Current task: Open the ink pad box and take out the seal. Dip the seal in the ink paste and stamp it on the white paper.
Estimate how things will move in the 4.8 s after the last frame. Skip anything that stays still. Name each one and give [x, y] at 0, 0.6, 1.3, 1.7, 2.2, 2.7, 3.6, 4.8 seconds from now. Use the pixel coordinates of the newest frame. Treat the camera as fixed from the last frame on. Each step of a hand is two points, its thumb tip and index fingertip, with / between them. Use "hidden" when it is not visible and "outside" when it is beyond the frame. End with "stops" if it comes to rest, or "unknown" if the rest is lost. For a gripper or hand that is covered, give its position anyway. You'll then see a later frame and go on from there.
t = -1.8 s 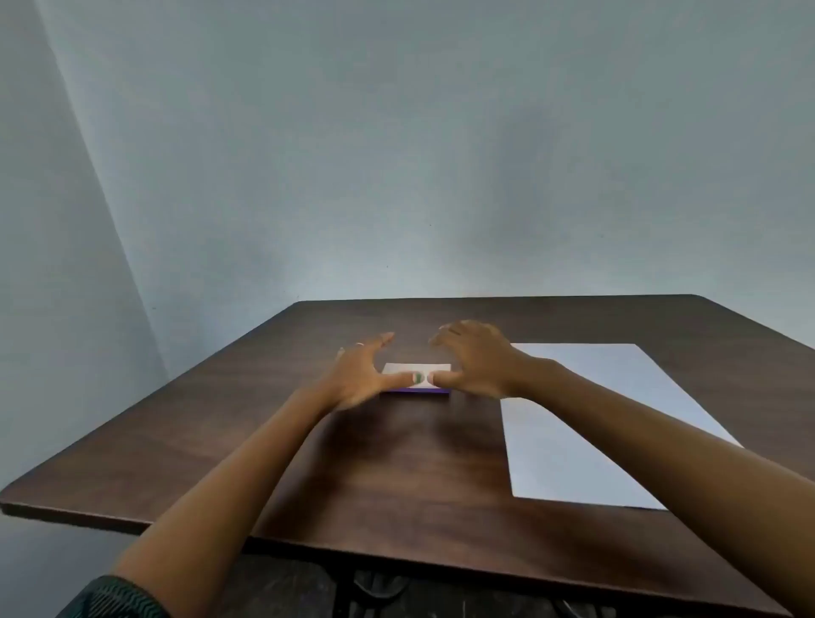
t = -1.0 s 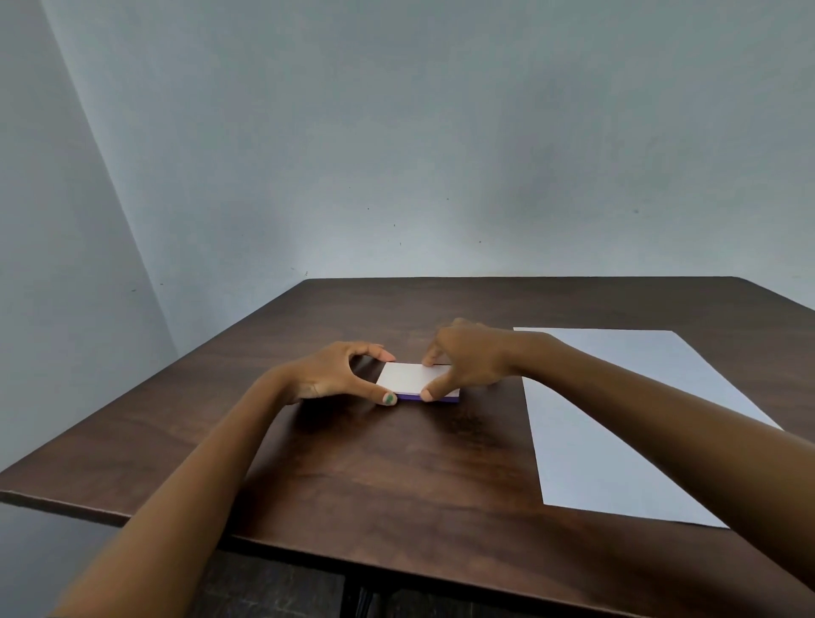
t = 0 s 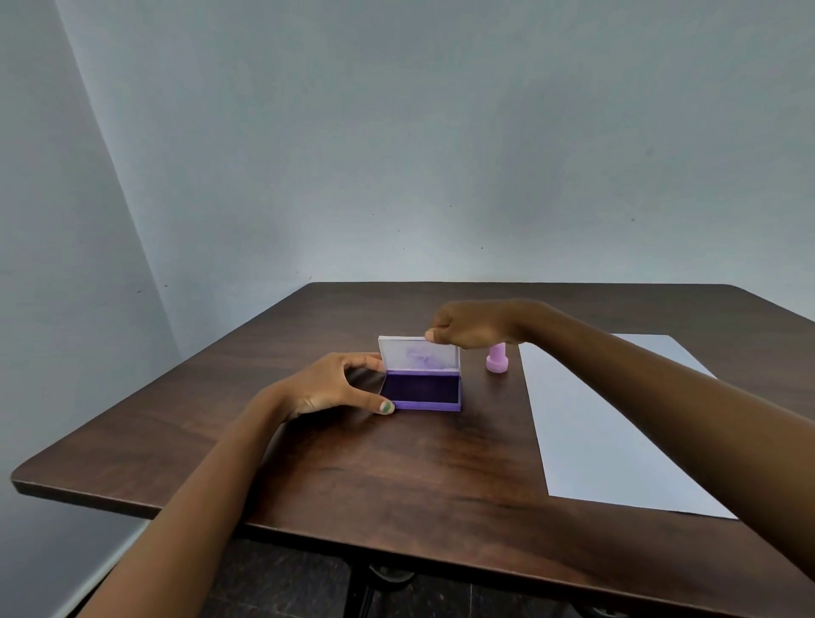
pink seal stamp: [497, 357] [497, 357] [497, 357] [497, 357] [498, 355] [537, 324] [569, 332] [556, 328]
round pink and yellow seal cap: [497, 370] [497, 370] [497, 370] [497, 370] [497, 371] [533, 341] [522, 335] [518, 383]
left hand: [394, 405]/[403, 375] [393, 404]/[399, 359] [392, 406]/[393, 361] [417, 385]/[407, 339] [439, 382]/[422, 338] [528, 341]/[528, 325] [525, 332]/[521, 320] [469, 320]/[466, 324]
right hand: [428, 329]/[452, 342] [441, 334]/[447, 341] [439, 355]/[457, 353] [524, 341]/[524, 330] [487, 360]/[482, 345] [517, 326]/[527, 311] [574, 325]/[564, 320] [559, 321]/[548, 316]

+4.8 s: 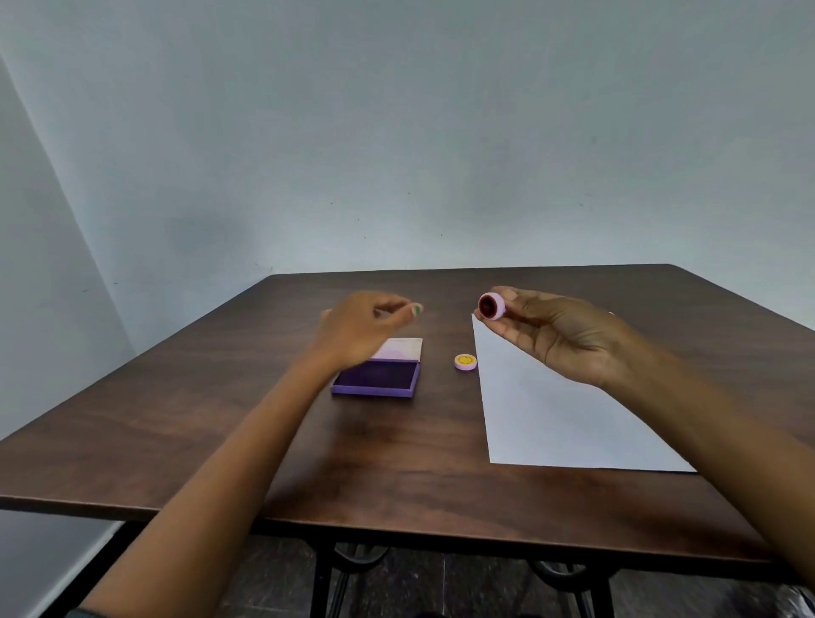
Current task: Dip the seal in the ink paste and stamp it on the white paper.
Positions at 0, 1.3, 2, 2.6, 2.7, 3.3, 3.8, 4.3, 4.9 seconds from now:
pink seal stamp: [493, 306] [386, 363] [395, 372] [396, 373] [397, 372] [395, 372] [420, 338] [447, 337] [703, 387]
left hand: [419, 303]/[419, 308] [357, 393]/[346, 353] [358, 393]/[346, 363] [359, 394]/[345, 365] [358, 394]/[342, 366] [357, 394]/[343, 369] [360, 391]/[351, 381] [355, 372]/[326, 358] [580, 411]/[553, 365]
right hand: [501, 300]/[492, 296] [377, 362]/[385, 353] [381, 373]/[396, 359] [379, 374]/[394, 359] [381, 372]/[396, 357] [382, 366]/[400, 355] [426, 322]/[426, 332] [454, 323]/[450, 333] [673, 364]/[669, 350]

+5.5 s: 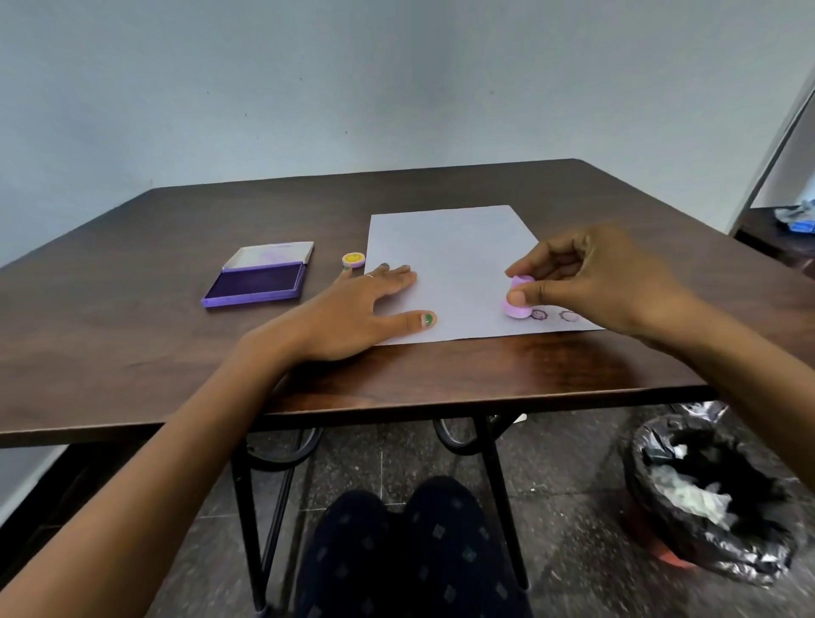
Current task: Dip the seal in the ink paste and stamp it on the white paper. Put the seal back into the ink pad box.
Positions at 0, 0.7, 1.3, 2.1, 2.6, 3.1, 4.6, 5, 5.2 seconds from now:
pink seal stamp: [520, 297] [514, 302] [515, 303] [582, 246] [552, 234] [400, 211] [370, 202] [330, 212] [333, 212]
round pink and yellow seal cap: [353, 260] [353, 260] [353, 260] [353, 260] [353, 260] [353, 260] [307, 210] [309, 219] [309, 218]
left hand: [432, 320]/[419, 271] [431, 322]/[420, 270] [429, 320]/[422, 268] [430, 320]/[420, 268] [419, 300]/[411, 257] [335, 281]/[340, 248] [304, 217]/[313, 203] [315, 222]/[326, 205] [312, 219]/[322, 202]
right hand: [501, 295]/[506, 279] [495, 308]/[500, 289] [493, 308]/[501, 289] [592, 224]/[598, 231] [561, 212]/[564, 218] [400, 190]/[407, 197] [374, 181]/[380, 188] [339, 193]/[340, 192] [341, 195]/[340, 191]

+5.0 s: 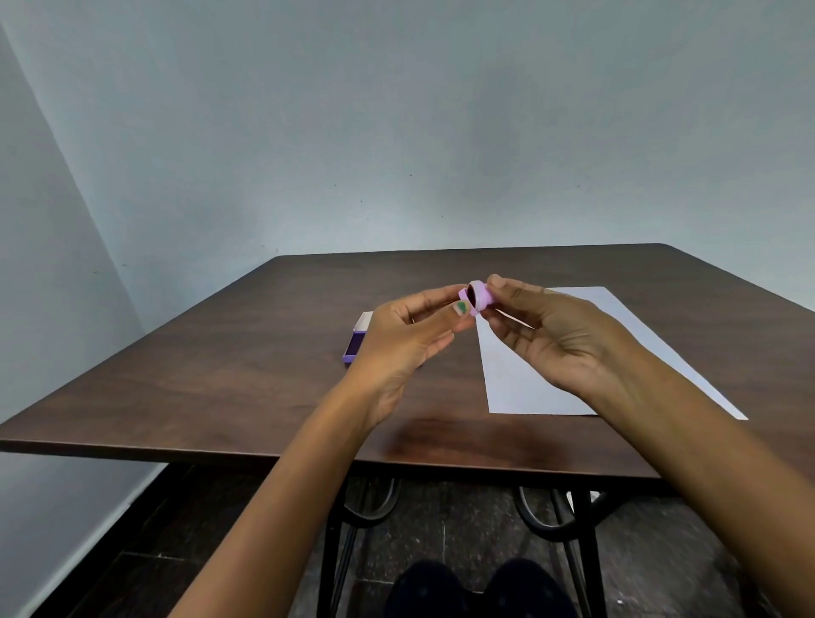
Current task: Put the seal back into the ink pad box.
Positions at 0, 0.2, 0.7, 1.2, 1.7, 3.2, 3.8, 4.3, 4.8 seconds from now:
white ink pad lid: [364, 320] [364, 320] [364, 320] [364, 320] [364, 320] [398, 313] [390, 303] [384, 326] [384, 341]
pink seal stamp: [480, 296] [481, 296] [477, 297] [477, 306] [450, 299] [444, 307] stops
round pink and yellow seal cap: [466, 301] [468, 301] [469, 298] [465, 310] [446, 309] [453, 319] [453, 319] hidden hidden
left hand: [469, 304]/[476, 290] [469, 301]/[476, 288] [472, 298]/[477, 285] [469, 309]/[469, 292] [402, 272]/[407, 272] [368, 297]/[367, 302] [354, 286]/[359, 283] [349, 325]/[359, 319] [372, 364]/[352, 303]
right hand: [489, 282]/[492, 281] [491, 283]/[488, 279] [487, 282]/[489, 279] [480, 294]/[479, 293] [444, 300]/[451, 286] [425, 296]/[423, 290] [419, 280]/[411, 283] [416, 323]/[408, 324] [399, 350]/[397, 314]

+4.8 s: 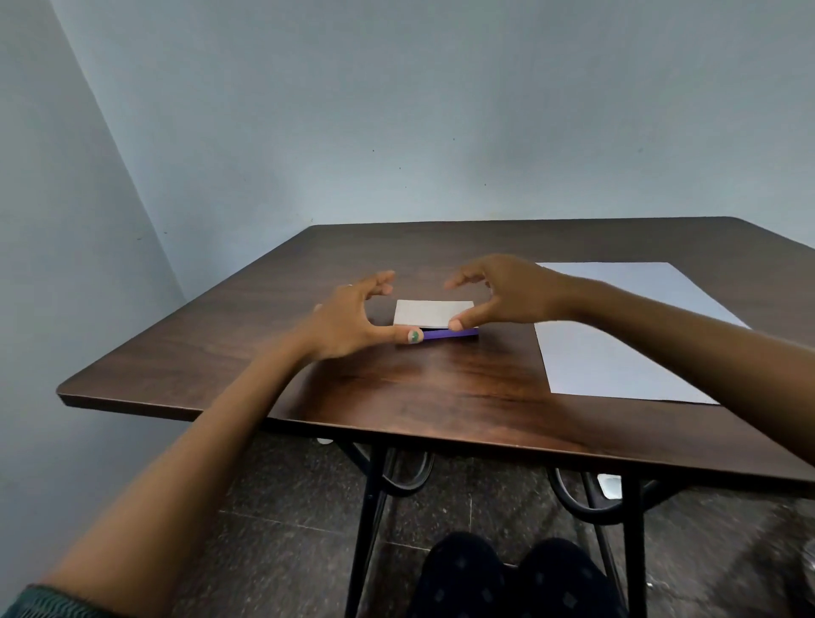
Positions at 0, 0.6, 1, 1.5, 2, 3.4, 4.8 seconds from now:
white ink pad lid: [433, 313] [434, 315] [431, 317] [432, 318] [432, 320] [429, 308] [443, 289]
left hand: [422, 337]/[399, 274] [411, 342]/[408, 300] [413, 341]/[409, 305] [409, 330]/[412, 306] [408, 340]/[412, 308] [396, 317]/[401, 299] [494, 287]/[483, 254]
right hand: [450, 324]/[446, 286] [444, 340]/[433, 300] [437, 340]/[428, 304] [438, 337]/[429, 301] [438, 340]/[430, 304] [480, 310]/[477, 321] [522, 272]/[516, 262]

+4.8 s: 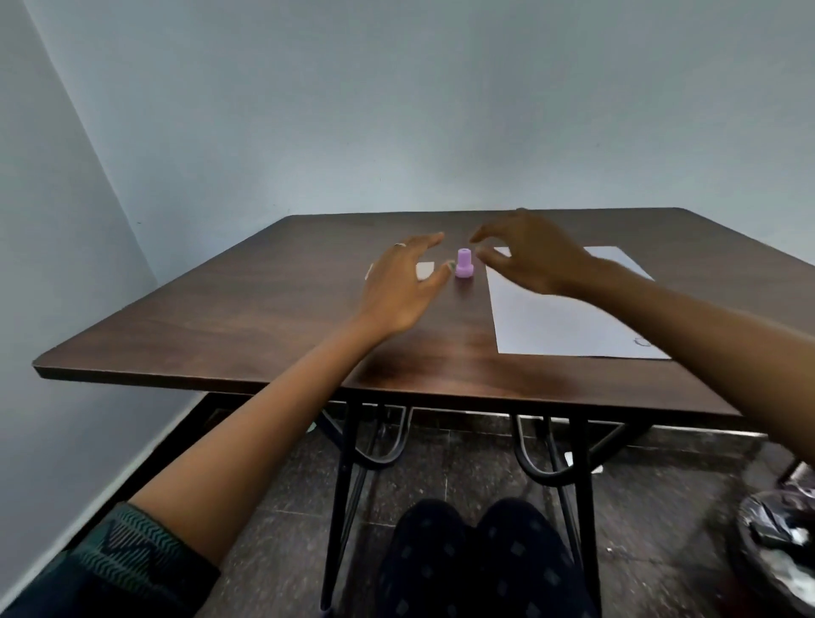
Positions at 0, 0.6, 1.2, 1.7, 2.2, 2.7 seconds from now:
white paper sheet: [576, 296] [576, 296] [576, 296] [574, 286] [571, 281] [572, 272]
left hand: [450, 260]/[442, 231] [514, 218]/[518, 215] [565, 237]/[528, 216] [531, 289]/[500, 242] [512, 298]/[494, 247] [534, 250]/[512, 226]
right hand: [476, 247]/[472, 240] [512, 209]/[509, 208] [583, 231]/[587, 217] [614, 308]/[609, 263] [608, 312]/[607, 263] [577, 254]/[585, 233]

